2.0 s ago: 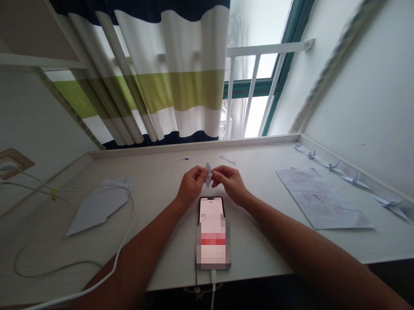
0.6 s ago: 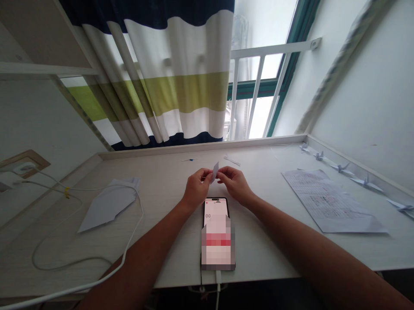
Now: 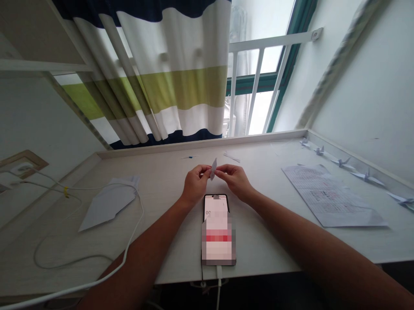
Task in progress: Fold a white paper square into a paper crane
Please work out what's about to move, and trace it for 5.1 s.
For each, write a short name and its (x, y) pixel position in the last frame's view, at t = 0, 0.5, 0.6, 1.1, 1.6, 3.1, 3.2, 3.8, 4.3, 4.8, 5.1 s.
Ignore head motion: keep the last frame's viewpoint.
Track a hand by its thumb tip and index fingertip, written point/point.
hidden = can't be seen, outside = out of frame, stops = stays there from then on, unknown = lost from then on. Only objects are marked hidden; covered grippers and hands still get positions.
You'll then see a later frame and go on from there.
left hand: (212, 169)/(213, 169) (211, 170)/(212, 172) (212, 171)/(213, 173) (212, 171)/(212, 172) (215, 169)/(213, 169) (216, 170)/(212, 173) (218, 171)/(213, 173) (222, 175)/(217, 177) (221, 174)/(220, 180) (223, 177)/(218, 181) (220, 175)/(216, 180)
right hand: (213, 171)/(214, 171) (212, 171)/(213, 171) (212, 171)/(213, 172) (212, 171)/(213, 172) (213, 169)/(214, 171) (213, 171)/(213, 170) (214, 170)/(213, 171) (216, 170)/(216, 173) (216, 169)/(217, 172) (215, 171)/(210, 164) (215, 173)/(208, 165)

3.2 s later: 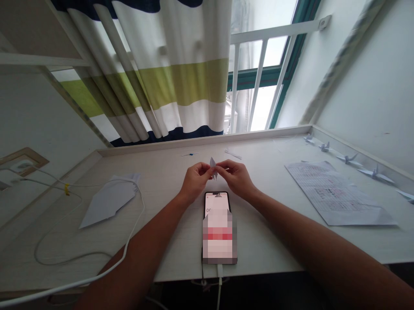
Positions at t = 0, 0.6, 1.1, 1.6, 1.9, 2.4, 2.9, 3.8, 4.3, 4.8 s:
left hand: (219, 167)/(214, 170) (223, 171)/(218, 174) (222, 171)/(221, 177) (224, 173)/(219, 178) stops
right hand: (214, 167)/(214, 168) (216, 167)/(217, 170) (216, 166)/(218, 169) (216, 168)/(211, 160) (216, 169)/(209, 161) (216, 169)/(209, 158) (216, 170)/(208, 160) (219, 170)/(211, 163) (219, 169)/(215, 167) (218, 170)/(217, 172)

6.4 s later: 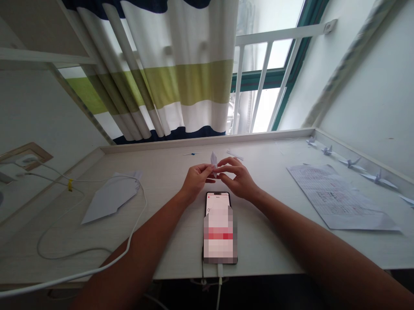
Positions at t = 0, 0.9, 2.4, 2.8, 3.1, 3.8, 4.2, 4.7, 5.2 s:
left hand: (217, 164)/(218, 168) (220, 165)/(221, 169) (218, 166)/(216, 170) (218, 166)/(219, 171) (218, 164)/(219, 171) (218, 163)/(218, 172) (218, 166)/(215, 176) (220, 166)/(215, 170) (214, 160)/(209, 168)

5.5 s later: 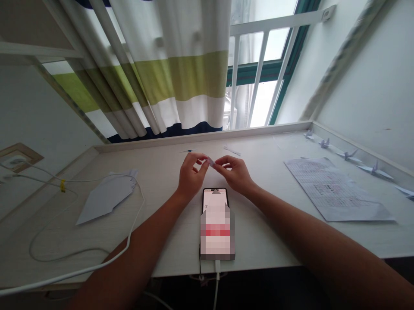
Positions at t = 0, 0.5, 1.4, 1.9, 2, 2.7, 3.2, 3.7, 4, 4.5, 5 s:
left hand: (209, 161)/(209, 159) (212, 160)/(205, 151) (216, 168)/(217, 163) (212, 161)/(210, 158) (212, 161)/(210, 158) (216, 164)/(214, 167) (216, 165)/(214, 165) (213, 160)/(209, 162) (214, 160)/(209, 160) (214, 163)/(212, 162) (216, 165)/(214, 161)

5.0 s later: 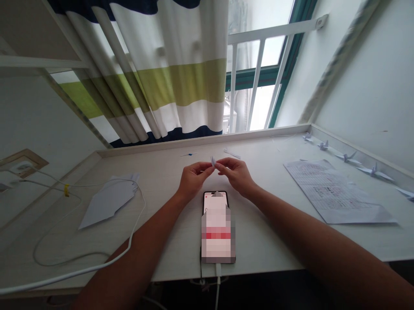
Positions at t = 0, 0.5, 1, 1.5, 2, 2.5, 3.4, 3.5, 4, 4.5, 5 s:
left hand: (215, 168)/(214, 165) (215, 168)/(214, 166) (214, 169)/(210, 167) (214, 167)/(212, 166) (216, 168)/(212, 165) (221, 172)/(216, 174) (221, 174)/(214, 177) (222, 175)/(214, 177) (220, 173)/(215, 175) stops

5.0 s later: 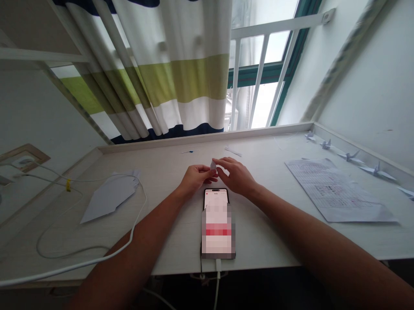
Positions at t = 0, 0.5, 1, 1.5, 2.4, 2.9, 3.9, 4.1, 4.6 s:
left hand: (220, 169)/(215, 172) (219, 166)/(215, 171) (216, 162)/(213, 164) (215, 159)/(215, 162) (218, 165)/(217, 166) (218, 164)/(212, 160) (219, 166)/(218, 161) (219, 169)/(217, 163) (216, 163)/(216, 164)
right hand: (217, 168)/(209, 162) (214, 167)/(212, 170) (214, 169)/(207, 166) (218, 166)/(212, 164) (214, 163)/(217, 167) (213, 164)/(216, 167) (218, 161)/(219, 166) (217, 162)/(219, 167) (215, 164)/(217, 164)

